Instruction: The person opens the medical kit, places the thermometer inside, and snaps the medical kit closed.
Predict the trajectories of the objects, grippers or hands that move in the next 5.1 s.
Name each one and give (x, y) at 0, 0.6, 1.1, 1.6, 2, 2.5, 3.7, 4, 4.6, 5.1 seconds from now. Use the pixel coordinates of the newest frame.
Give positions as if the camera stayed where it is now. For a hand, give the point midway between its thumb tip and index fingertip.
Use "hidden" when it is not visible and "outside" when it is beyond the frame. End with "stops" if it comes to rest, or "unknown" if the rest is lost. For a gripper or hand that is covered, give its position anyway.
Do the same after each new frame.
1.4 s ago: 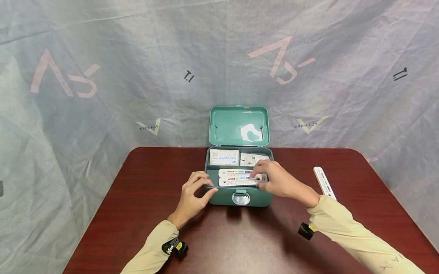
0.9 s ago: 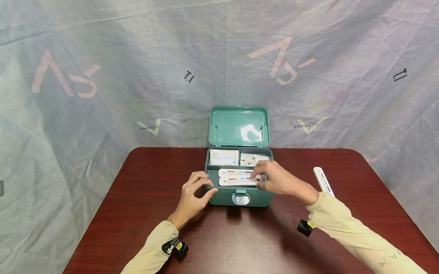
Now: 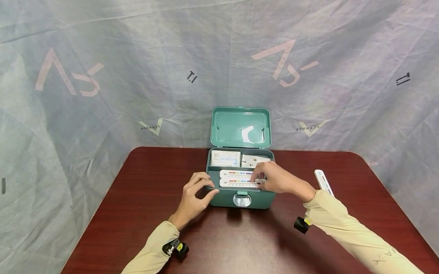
right hand: (256, 184) (257, 185) (257, 186) (257, 179) (262, 174) (268, 170) (288, 171) (292, 172) (303, 175) (309, 178)

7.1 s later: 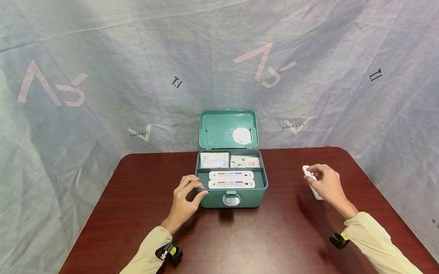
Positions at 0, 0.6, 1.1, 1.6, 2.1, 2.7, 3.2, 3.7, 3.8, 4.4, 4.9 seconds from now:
white thermometer case: (313, 183) (313, 183) (312, 182) (311, 181) (310, 180) (310, 182) (309, 181) (307, 181) (306, 180) (301, 179) (299, 177)
right hand: (308, 175) (313, 175) (316, 178) (316, 183) (317, 188) (315, 190) (317, 188) (316, 188) (316, 187) (312, 186) (309, 184)

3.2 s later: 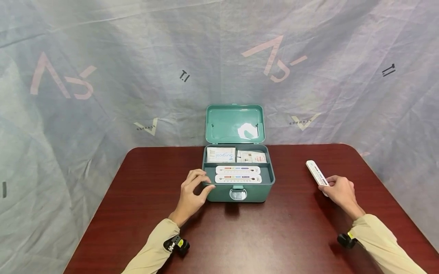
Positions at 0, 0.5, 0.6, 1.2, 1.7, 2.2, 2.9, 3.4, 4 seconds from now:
white thermometer case: (318, 177) (316, 177) (316, 176) (311, 175) (308, 173) (306, 171) (304, 171) (300, 169) (296, 169)
right hand: (324, 185) (323, 185) (323, 184) (319, 183) (316, 181) (315, 181) (312, 179) (308, 178) (305, 178)

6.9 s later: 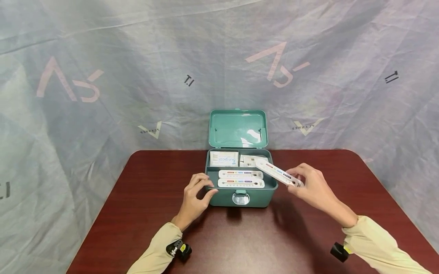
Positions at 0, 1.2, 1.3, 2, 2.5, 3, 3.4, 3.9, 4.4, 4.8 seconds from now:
white thermometer case: (279, 174) (269, 174) (268, 174) (265, 174) (262, 174) (258, 173) (253, 174) (248, 175) (244, 176) (243, 177)
right hand: (289, 181) (280, 180) (280, 180) (276, 179) (274, 179) (270, 178) (266, 178) (260, 178) (255, 177) (254, 178)

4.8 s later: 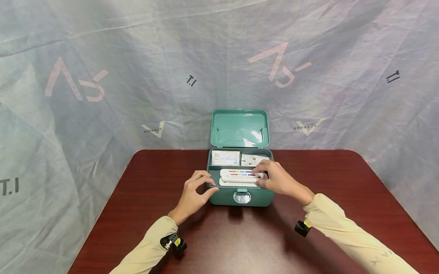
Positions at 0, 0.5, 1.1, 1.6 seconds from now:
left hand: (217, 189) (215, 184) (208, 157) (205, 139)
right hand: (255, 177) (254, 177) (261, 165) (269, 145)

